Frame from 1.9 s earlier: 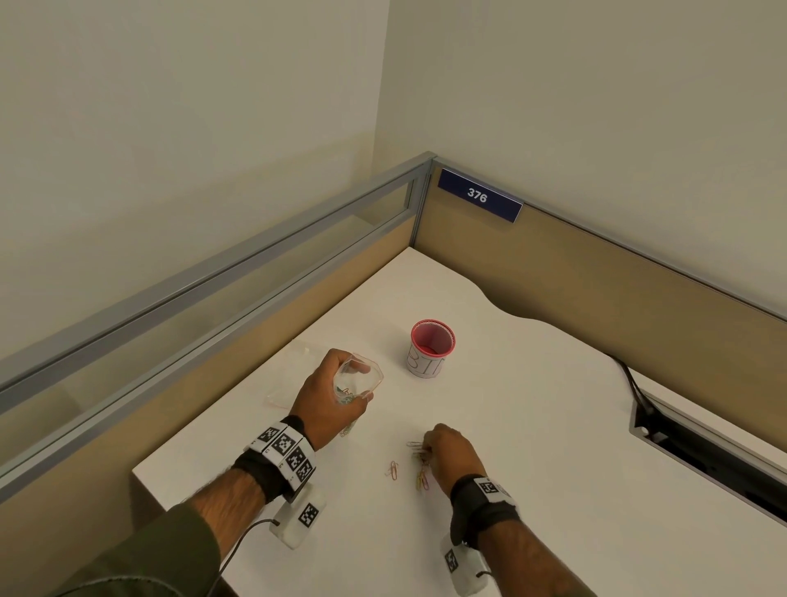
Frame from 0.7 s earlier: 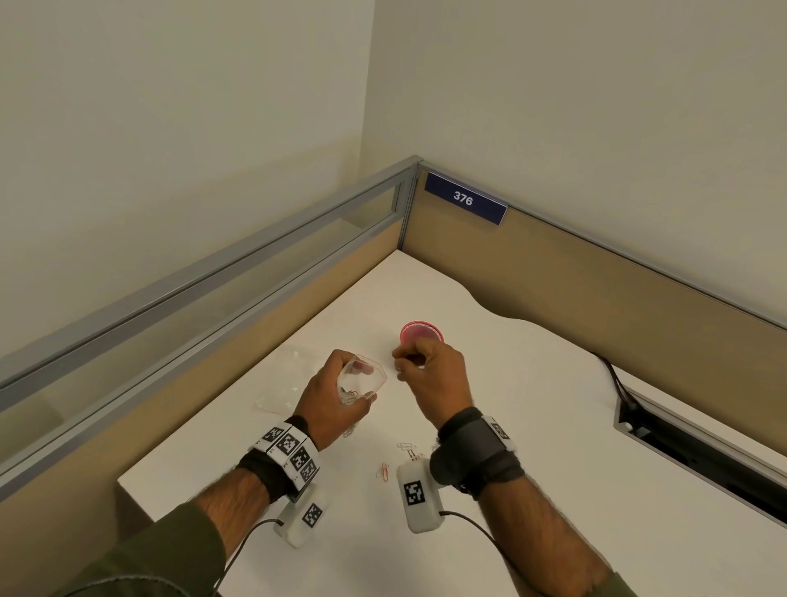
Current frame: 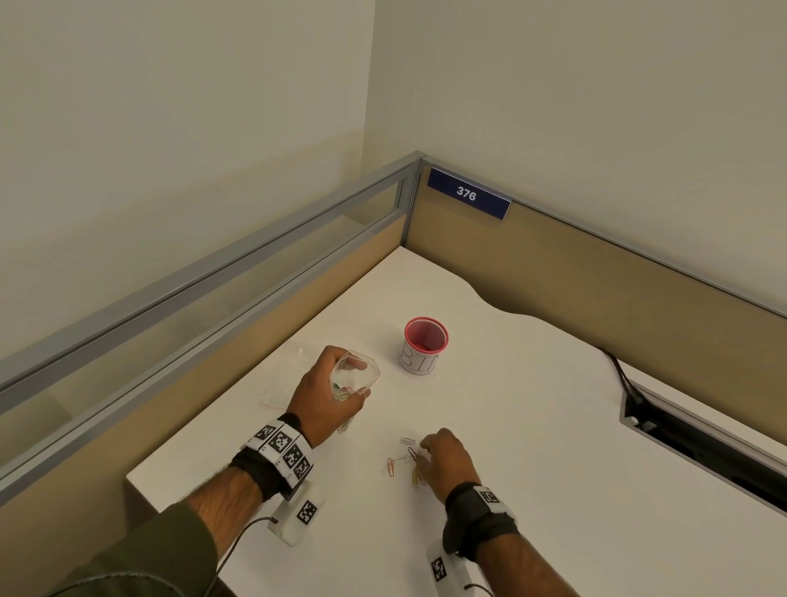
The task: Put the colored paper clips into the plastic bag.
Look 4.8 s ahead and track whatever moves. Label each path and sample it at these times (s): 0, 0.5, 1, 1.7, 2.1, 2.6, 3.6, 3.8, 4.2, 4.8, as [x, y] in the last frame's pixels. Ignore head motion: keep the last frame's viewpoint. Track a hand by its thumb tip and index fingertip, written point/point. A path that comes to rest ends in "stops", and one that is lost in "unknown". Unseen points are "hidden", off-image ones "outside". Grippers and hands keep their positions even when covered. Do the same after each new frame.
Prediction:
clear plastic zip bag: [352, 379] [346, 376] [345, 375] [348, 376] [352, 376] [356, 375] [337, 372] [337, 372] [343, 370] [360, 375]
bunch of colored paper clips: [417, 469] [400, 461] [400, 459] [401, 456] [426, 416] [366, 357] hidden hidden hidden hidden
bunch of colored paper clips: hidden hidden hidden hidden [415, 454] [410, 453] [402, 451] [396, 452] [411, 442] [370, 361]
left hand: [364, 393]/[357, 364] [360, 389]/[349, 359] [356, 387]/[347, 358] [361, 389]/[352, 360] [365, 386]/[356, 358] [376, 384]/[363, 356] [351, 383]/[341, 355] [351, 382]/[341, 355] [356, 382]/[346, 353] [376, 383]/[367, 355]
right hand: [423, 462]/[423, 450] [411, 440]/[416, 429] [403, 458]/[395, 456] [419, 451]/[412, 450] [427, 417]/[424, 418] [364, 355]/[361, 349] [421, 468]/[403, 446] [411, 454]/[403, 453] [418, 441]/[411, 444] [380, 343]/[374, 338]

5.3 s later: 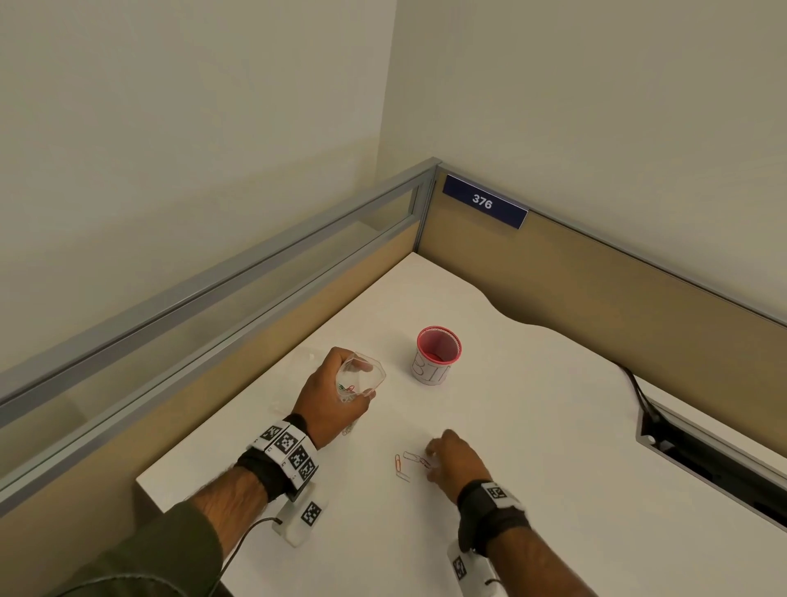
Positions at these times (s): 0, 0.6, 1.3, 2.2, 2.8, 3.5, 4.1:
pale paper clip: [419, 460] [430, 458] [393, 363] hidden hidden hidden hidden
white paper clip: [403, 476] [403, 476] [403, 476] [400, 456] [405, 459] [374, 361] hidden
left hand: [370, 393]/[361, 364] [371, 392]/[364, 363] [387, 395]/[377, 365] [363, 388]/[355, 359] [364, 388]/[357, 360] [385, 397]/[374, 365] [363, 398]/[356, 369]
right hand: [430, 469]/[429, 454] [434, 454]/[433, 455] [396, 355]/[394, 354] [400, 463]/[411, 451] [409, 464]/[410, 457] [380, 362]/[374, 356] [402, 459]/[406, 459]

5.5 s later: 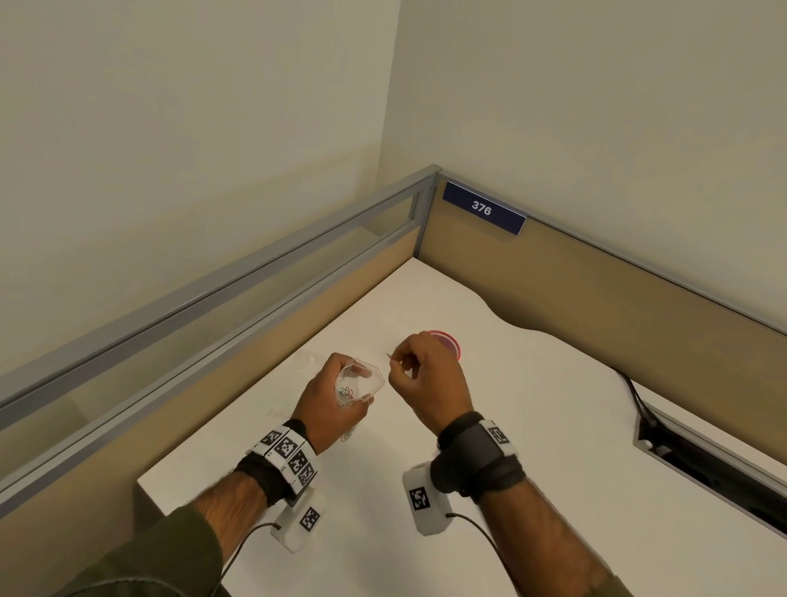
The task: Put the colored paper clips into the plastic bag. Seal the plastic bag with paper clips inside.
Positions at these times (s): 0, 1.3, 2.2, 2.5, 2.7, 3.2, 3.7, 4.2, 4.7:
clear plastic zip bag: [355, 386] [360, 387] [358, 382] [359, 384] [364, 385] [360, 381] [375, 384] [375, 392] [390, 403]
small paper clip: hidden [427, 468] [423, 468] [429, 444] [407, 367] hidden hidden hidden hidden
left hand: [370, 398]/[361, 368] [373, 398]/[366, 369] [371, 393]/[363, 364] [372, 394]/[365, 366] [379, 395]/[371, 366] [378, 390]/[367, 358] [356, 372]/[358, 336] [363, 366]/[369, 364] [364, 372]/[368, 362]
right hand: [392, 366]/[393, 364] [434, 466]/[437, 468] [428, 470]/[430, 465] [431, 449]/[434, 449] [408, 374]/[411, 375] [384, 393]/[370, 374] [392, 365]/[381, 363] [404, 377]/[389, 375] [416, 377]/[419, 373]

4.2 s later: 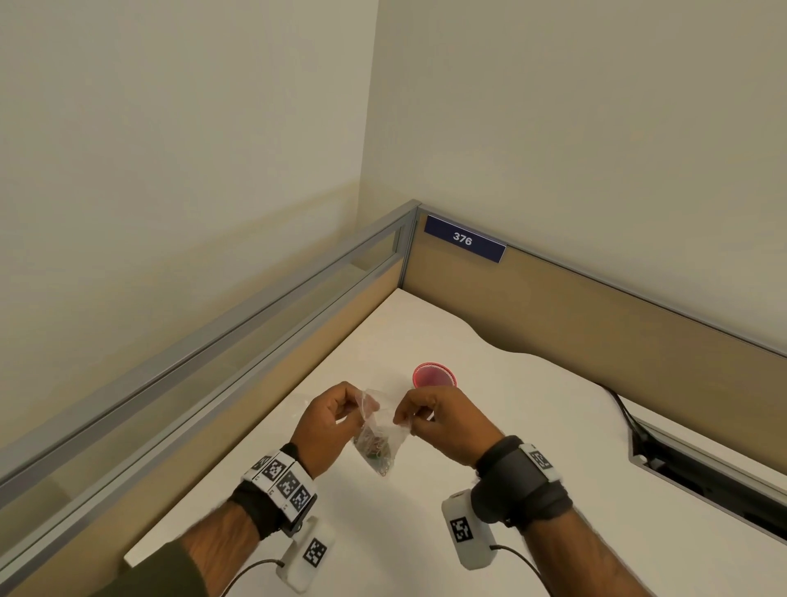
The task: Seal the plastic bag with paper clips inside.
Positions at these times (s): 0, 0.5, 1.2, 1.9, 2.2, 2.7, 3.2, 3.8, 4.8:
clear plastic zip bag: [380, 436] [396, 447] [377, 443] [392, 449] [393, 446] [390, 443] [393, 437] [393, 446] [377, 425]
left hand: [365, 409]/[371, 407] [368, 416]/[371, 405] [361, 410]/[370, 405] [400, 420]/[396, 416] [398, 426]/[393, 425] [371, 420]/[367, 420] [367, 408]/[375, 407] [377, 414]/[378, 411] [357, 392]/[355, 394]
right hand: [409, 419]/[394, 418] [421, 418]/[424, 414] [416, 422]/[414, 425] [408, 413]/[406, 417] [409, 419]/[409, 423] [416, 424]/[419, 427] [427, 419]/[431, 420] [394, 415]/[397, 414] [411, 415]/[412, 411]

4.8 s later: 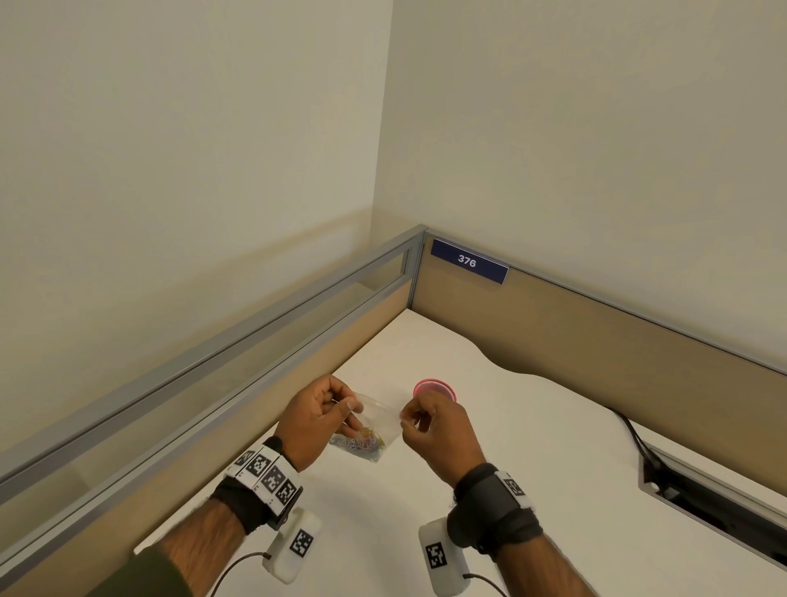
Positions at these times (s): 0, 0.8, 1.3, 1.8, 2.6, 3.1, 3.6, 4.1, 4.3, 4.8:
clear plastic zip bag: [368, 431] [383, 453] [385, 454] [390, 452] [391, 454] [393, 453] [384, 446] [376, 440] [376, 439] [386, 457]
left hand: [351, 399]/[349, 400] [386, 423]/[385, 422] [389, 424]/[388, 419] [394, 425]/[389, 423] [382, 425]/[383, 410] [396, 419]/[391, 420] [358, 421]/[356, 422] [351, 410]/[357, 402] [355, 407]/[359, 388] [379, 424]/[380, 426]

